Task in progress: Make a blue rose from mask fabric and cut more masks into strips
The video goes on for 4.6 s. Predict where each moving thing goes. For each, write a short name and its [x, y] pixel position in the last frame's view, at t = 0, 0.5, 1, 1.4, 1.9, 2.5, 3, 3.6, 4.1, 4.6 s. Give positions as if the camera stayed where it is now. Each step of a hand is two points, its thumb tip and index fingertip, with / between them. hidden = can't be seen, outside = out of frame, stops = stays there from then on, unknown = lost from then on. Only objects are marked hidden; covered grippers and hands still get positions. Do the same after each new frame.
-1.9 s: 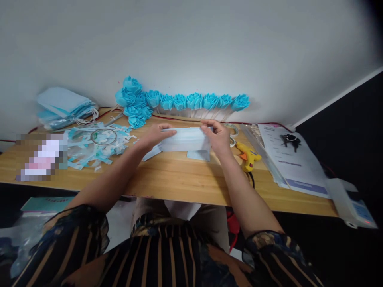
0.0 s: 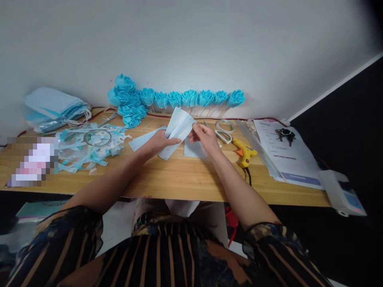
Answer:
light blue mask fabric panel: [177, 132] [165, 123] [168, 123] [166, 122] [172, 127] [171, 127] [171, 126] [163, 119] [172, 129] [174, 149]
white-handled scissors: [218, 135] [213, 134] [209, 130] [203, 124] [196, 132] [195, 132] [195, 133] [199, 131] [207, 138] [207, 138]
right hand: [194, 123]/[191, 132] [213, 134]/[215, 130] unknown

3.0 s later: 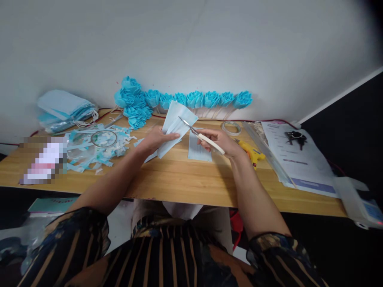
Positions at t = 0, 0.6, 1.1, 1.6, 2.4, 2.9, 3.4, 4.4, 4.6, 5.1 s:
light blue mask fabric panel: [176, 128] [167, 121] [177, 130] [178, 151] [185, 151] [186, 151] [187, 151] [182, 148] [182, 147] [185, 149]
white-handled scissors: [200, 136] [204, 133] [213, 141] stops
left hand: [181, 136]/[176, 136] [175, 126]/[172, 125] [185, 135]/[180, 136] [177, 124]/[170, 109] [182, 134]/[180, 136] [183, 137]/[181, 138] [183, 137]/[181, 137] [173, 123]/[171, 128] [174, 123]/[172, 128] [180, 129]/[175, 133]
right hand: [197, 143]/[192, 133] [199, 139]/[198, 125] [192, 131]/[193, 135] [185, 140]/[187, 141] stops

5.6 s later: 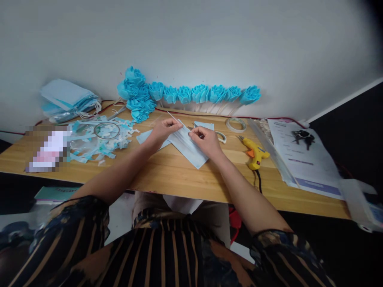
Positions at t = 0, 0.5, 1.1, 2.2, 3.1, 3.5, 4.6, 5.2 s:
light blue mask fabric panel: [188, 145] [187, 154] [187, 154] [187, 154] [187, 154] [187, 146] [163, 139] [166, 142]
thin stack of blue mask panels: [154, 139] [154, 139] [154, 139] [154, 139] [154, 139] [154, 139] [154, 139] [165, 144]
white-handled scissors: [218, 136] [218, 136] [218, 136] [218, 136] [218, 136] [218, 136] [209, 140] [219, 141]
thin white nose wire strip: [178, 121] [169, 112] [190, 133] hidden hidden hidden hidden hidden
left hand: [184, 124]/[178, 128] [176, 117]/[172, 121] [189, 139]/[185, 141] [145, 121]/[145, 123] [148, 121]/[147, 124] [161, 113]/[161, 114] [163, 129]/[161, 118] [160, 138]/[161, 122]
right hand: [190, 134]/[190, 137] [191, 132]/[188, 134] [193, 126]/[195, 131] [200, 122]/[196, 126] [190, 136]/[189, 138] [192, 136]/[192, 138] [201, 133]/[201, 124] [210, 128]/[209, 120]

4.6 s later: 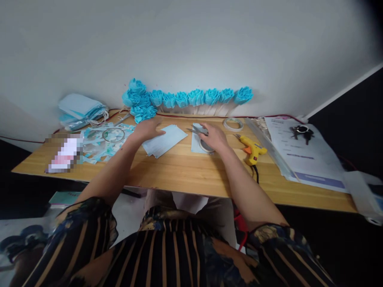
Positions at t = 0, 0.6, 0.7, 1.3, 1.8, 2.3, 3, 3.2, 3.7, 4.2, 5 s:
light blue mask fabric panel: [164, 140] [167, 143] [167, 142] [167, 142] [167, 142] [165, 142] [185, 126] [182, 129] [183, 127] [162, 136] [162, 136]
thin stack of blue mask panels: [163, 143] [165, 143] [165, 143] [165, 144] [165, 144] [164, 143] [185, 129] [182, 131] [183, 129] [162, 137] [162, 137]
white-handled scissors: [205, 138] [213, 137] [218, 133] [227, 136] stops
left hand: [164, 132]/[162, 122] [161, 139]/[162, 125] [160, 138]/[160, 123] [167, 143]/[163, 140] [159, 140]/[156, 141] [161, 137]/[158, 137] [183, 134]/[177, 122] [181, 133]/[179, 127] [180, 133]/[179, 125] [165, 132]/[164, 116] [190, 132]/[189, 129]
right hand: [200, 133]/[199, 125] [207, 128]/[206, 121] [214, 125]/[214, 119] [204, 129]/[201, 127] [198, 138]/[198, 139] [189, 138]/[187, 135] [183, 136]/[185, 126] [183, 134]/[185, 122] [185, 133]/[189, 115] [200, 139]/[199, 140] [197, 129]/[196, 131]

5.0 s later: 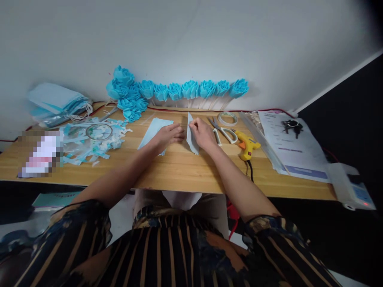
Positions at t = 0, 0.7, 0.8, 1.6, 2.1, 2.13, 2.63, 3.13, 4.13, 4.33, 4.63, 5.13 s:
light blue mask fabric panel: [192, 135] [184, 146] [182, 147] [178, 119] [181, 125] [181, 126] [181, 127] [179, 125] [170, 122] [169, 119] [169, 117] [166, 115]
white-handled scissors: [222, 132] [222, 132] [222, 132] [222, 132] [222, 132] [222, 132] [222, 132] [222, 132] [199, 130] [206, 117] [208, 110] [201, 122]
left hand: [184, 128]/[182, 125] [185, 137]/[181, 121] [185, 137]/[182, 120] [181, 127]/[179, 126] [188, 133]/[183, 131] [188, 134]/[183, 131] [189, 133]/[183, 133] [186, 131]/[180, 131] [178, 123]/[174, 123] [179, 121]/[174, 121] [176, 121]/[173, 120] [173, 119]/[171, 119]
right hand: [191, 125]/[190, 127] [186, 133]/[178, 121] [185, 133]/[179, 125] [188, 120]/[187, 121] [188, 119]/[191, 125] [189, 117]/[192, 123] [192, 115]/[194, 122] [195, 115]/[193, 120] [200, 134]/[202, 127] [204, 120]/[205, 113] [206, 116]/[202, 107] [199, 132]/[195, 124]

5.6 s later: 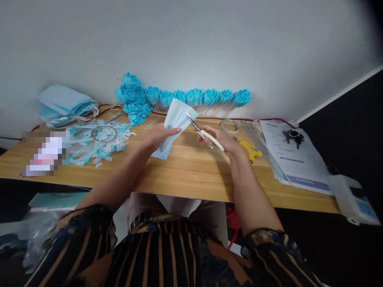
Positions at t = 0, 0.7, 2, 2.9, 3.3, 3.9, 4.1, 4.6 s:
light blue mask fabric panel: [177, 124] [177, 125] [177, 126] [170, 123] [174, 124] [184, 130] [187, 139] [186, 144]
white-handled scissors: [202, 132] [202, 133] [202, 134] [203, 138] [205, 140] [213, 140] stops
left hand: [182, 130]/[177, 129] [182, 132]/[177, 129] [181, 133]/[180, 130] [177, 121]/[174, 123] [181, 126]/[178, 124] [189, 130]/[188, 128] [177, 118]/[171, 107] [180, 126]/[183, 126]
right hand: [199, 142]/[196, 132] [201, 141]/[195, 134] [198, 139]/[197, 136] [200, 139]/[202, 130] [204, 134]/[206, 138] [192, 127]/[194, 134] [190, 130]/[191, 133] [188, 133]/[187, 135]

